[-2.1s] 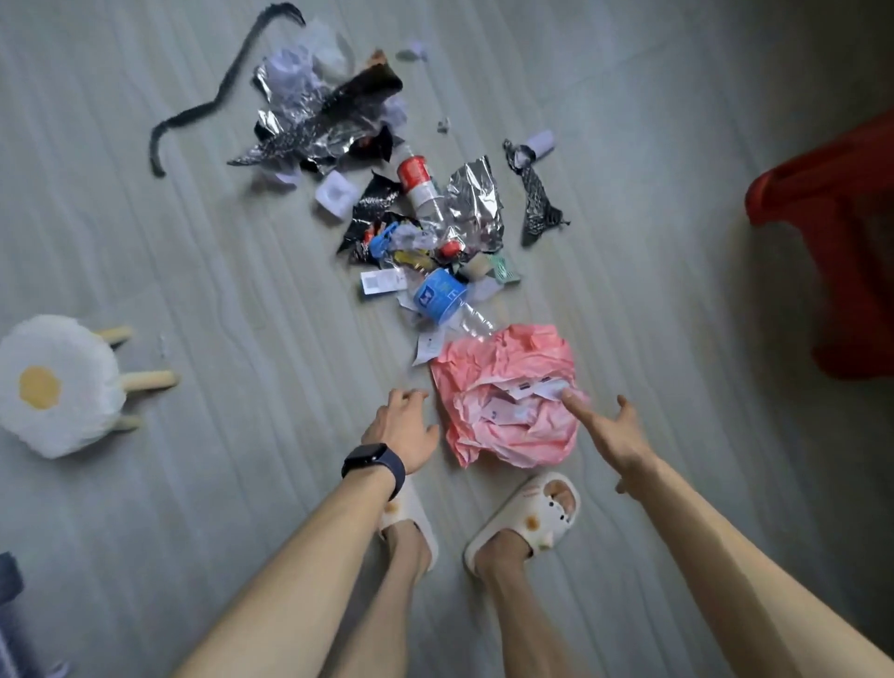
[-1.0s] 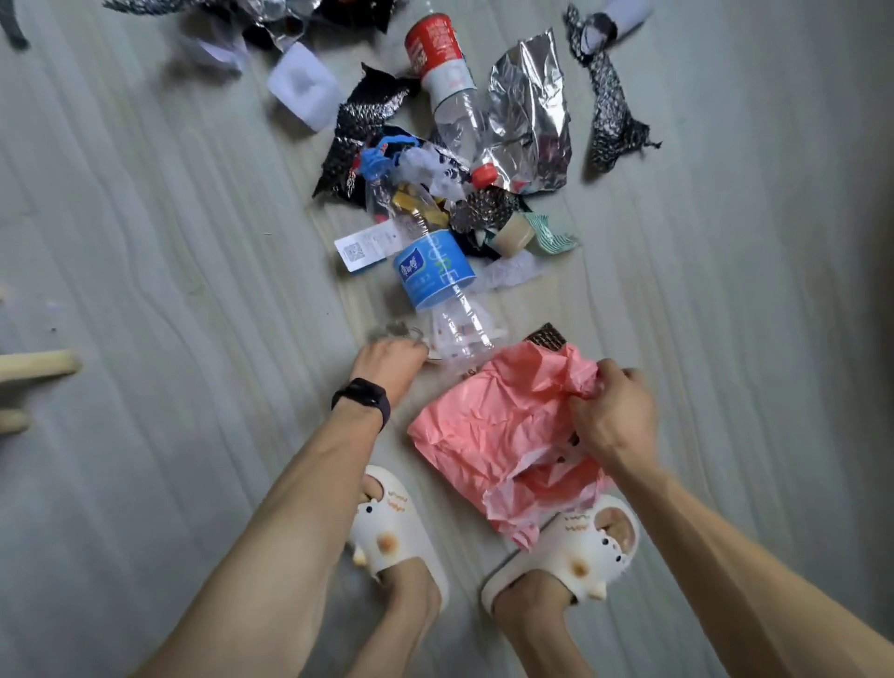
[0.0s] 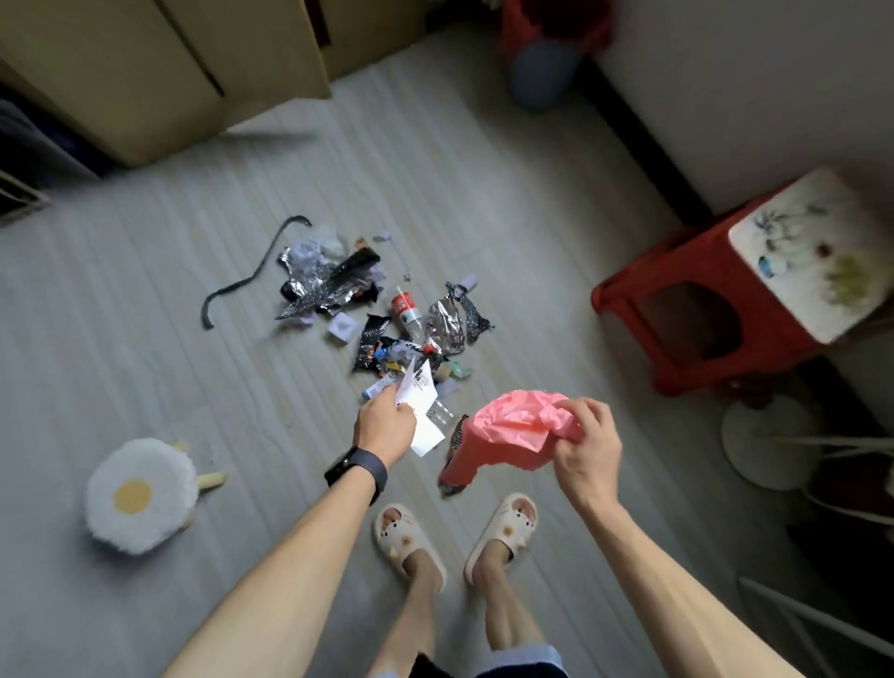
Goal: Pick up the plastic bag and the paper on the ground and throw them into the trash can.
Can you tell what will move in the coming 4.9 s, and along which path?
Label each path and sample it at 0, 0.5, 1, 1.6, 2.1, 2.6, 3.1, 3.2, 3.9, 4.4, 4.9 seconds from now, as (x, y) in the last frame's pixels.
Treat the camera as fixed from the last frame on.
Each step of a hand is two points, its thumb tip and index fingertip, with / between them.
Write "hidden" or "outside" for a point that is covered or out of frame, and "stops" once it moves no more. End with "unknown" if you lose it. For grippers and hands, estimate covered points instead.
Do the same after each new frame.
pink plastic bag: (514, 429) (737, 433) outside hidden hidden hidden outside outside outside outside outside
white paper slip: (419, 405) (666, 426) outside hidden hidden hidden hidden outside outside outside outside
left hand: (400, 404)/(398, 388) (757, 474)/(704, 499) outside unknown
right hand: (563, 438)/(551, 409) (685, 489)/(709, 461) outside unknown

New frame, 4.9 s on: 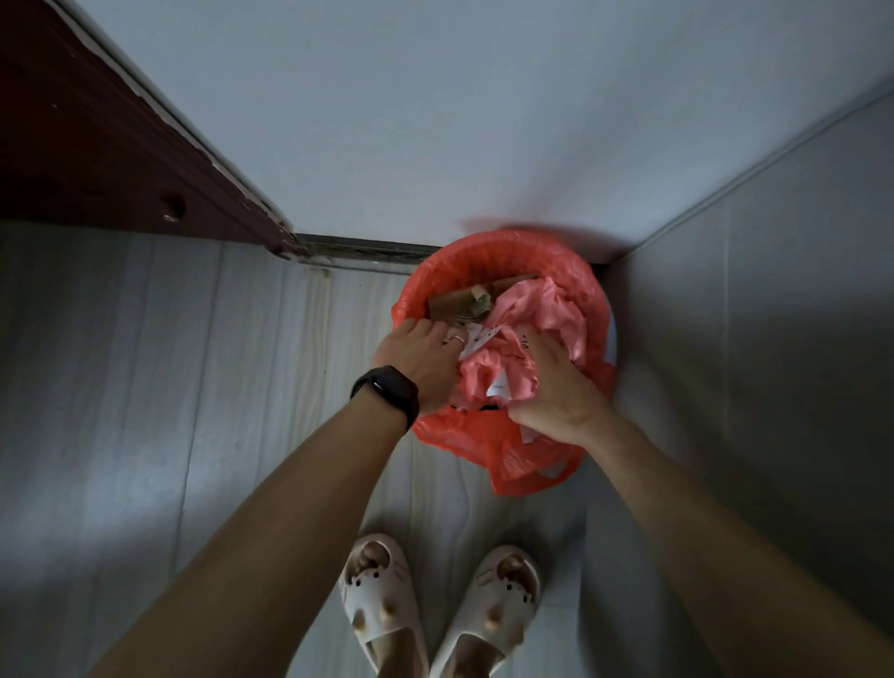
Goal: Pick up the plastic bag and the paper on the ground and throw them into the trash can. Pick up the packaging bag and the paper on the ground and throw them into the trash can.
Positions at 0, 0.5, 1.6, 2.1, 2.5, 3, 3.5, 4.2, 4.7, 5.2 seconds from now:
pink plastic bag: (525, 335) (523, 339) (544, 340) (544, 340) hidden hidden hidden hidden hidden hidden
left hand: (465, 361)/(466, 325) (458, 383)/(466, 333) (83, 531)/(204, 408) unknown
right hand: (510, 411)/(528, 322) (508, 425)/(525, 324) (392, 629)/(400, 443) unknown

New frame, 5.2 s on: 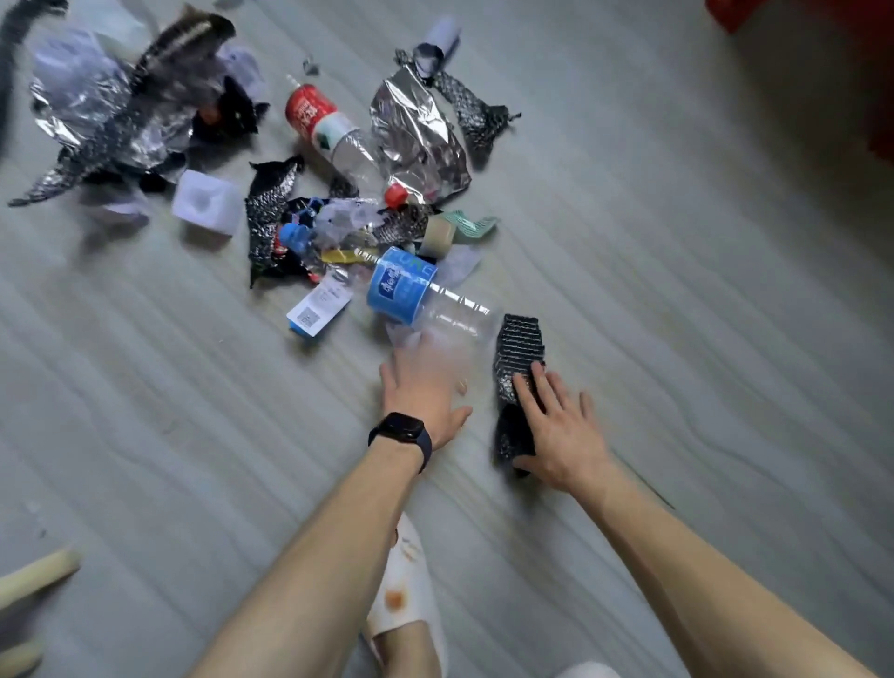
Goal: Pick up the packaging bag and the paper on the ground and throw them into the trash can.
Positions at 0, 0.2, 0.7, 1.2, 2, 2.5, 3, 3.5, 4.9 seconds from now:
black foil packaging piece: (517, 389) (516, 390) (511, 396) (514, 421) (554, 403) (500, 298) (467, 285) (456, 290) hidden
left hand: (468, 403)/(457, 344) (470, 395)/(455, 349) (465, 382)/(475, 372) (502, 406)/(511, 377) (457, 390)/(472, 380) (326, 351)/(326, 343) (277, 322)/(284, 309) (301, 324)/(281, 318) unknown
right hand: (510, 460)/(520, 368) (516, 471)/(521, 378) (519, 454)/(516, 382) (531, 470)/(526, 449) (576, 409)/(571, 399) (497, 305)/(499, 287) (469, 286)/(450, 269) (449, 294)/(450, 282) unknown

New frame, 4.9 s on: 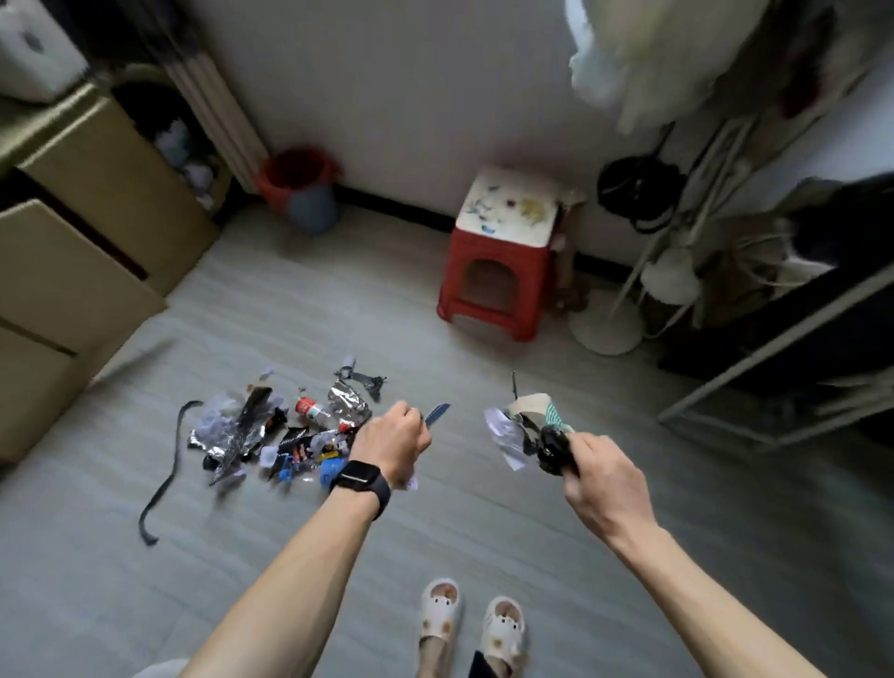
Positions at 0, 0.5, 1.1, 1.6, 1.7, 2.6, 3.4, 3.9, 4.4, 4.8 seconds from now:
black foil packaging piece: (550, 446) outside hidden hidden hidden outside outside outside outside outside
blue and white paper tag: (434, 417) outside outside outside outside outside outside stops
left hand: (422, 422)/(411, 428) (870, 534)/(861, 516) outside outside outside outside outside outside outside outside
right hand: (570, 469)/(570, 458) outside outside unknown

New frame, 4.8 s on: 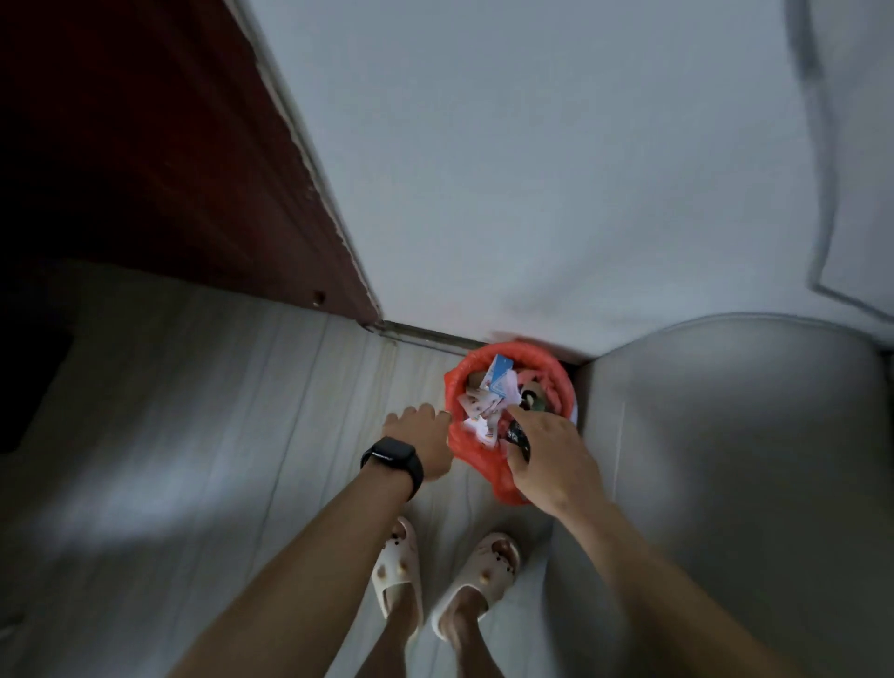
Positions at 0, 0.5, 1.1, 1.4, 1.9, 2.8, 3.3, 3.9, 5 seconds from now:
left hand: (444, 440)/(445, 413) outside unknown
right hand: (510, 441)/(512, 404) outside unknown

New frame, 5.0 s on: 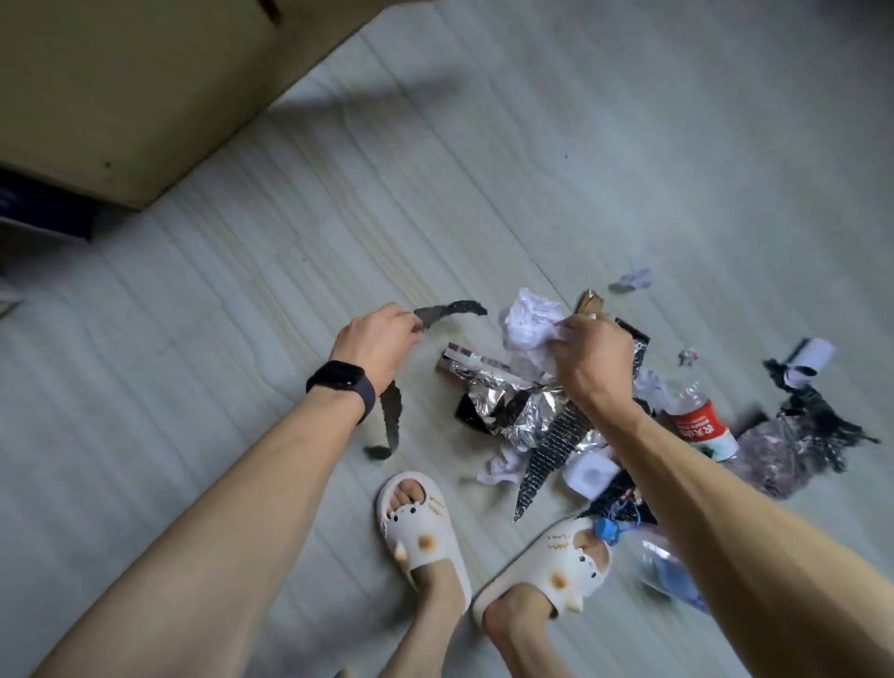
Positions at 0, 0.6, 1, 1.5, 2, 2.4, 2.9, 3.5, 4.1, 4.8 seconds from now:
long black packaging strip: (412, 333) hidden hidden hidden hidden hidden hidden hidden outside outside
crumpled white paper: (535, 326) hidden hidden hidden hidden hidden hidden hidden outside outside

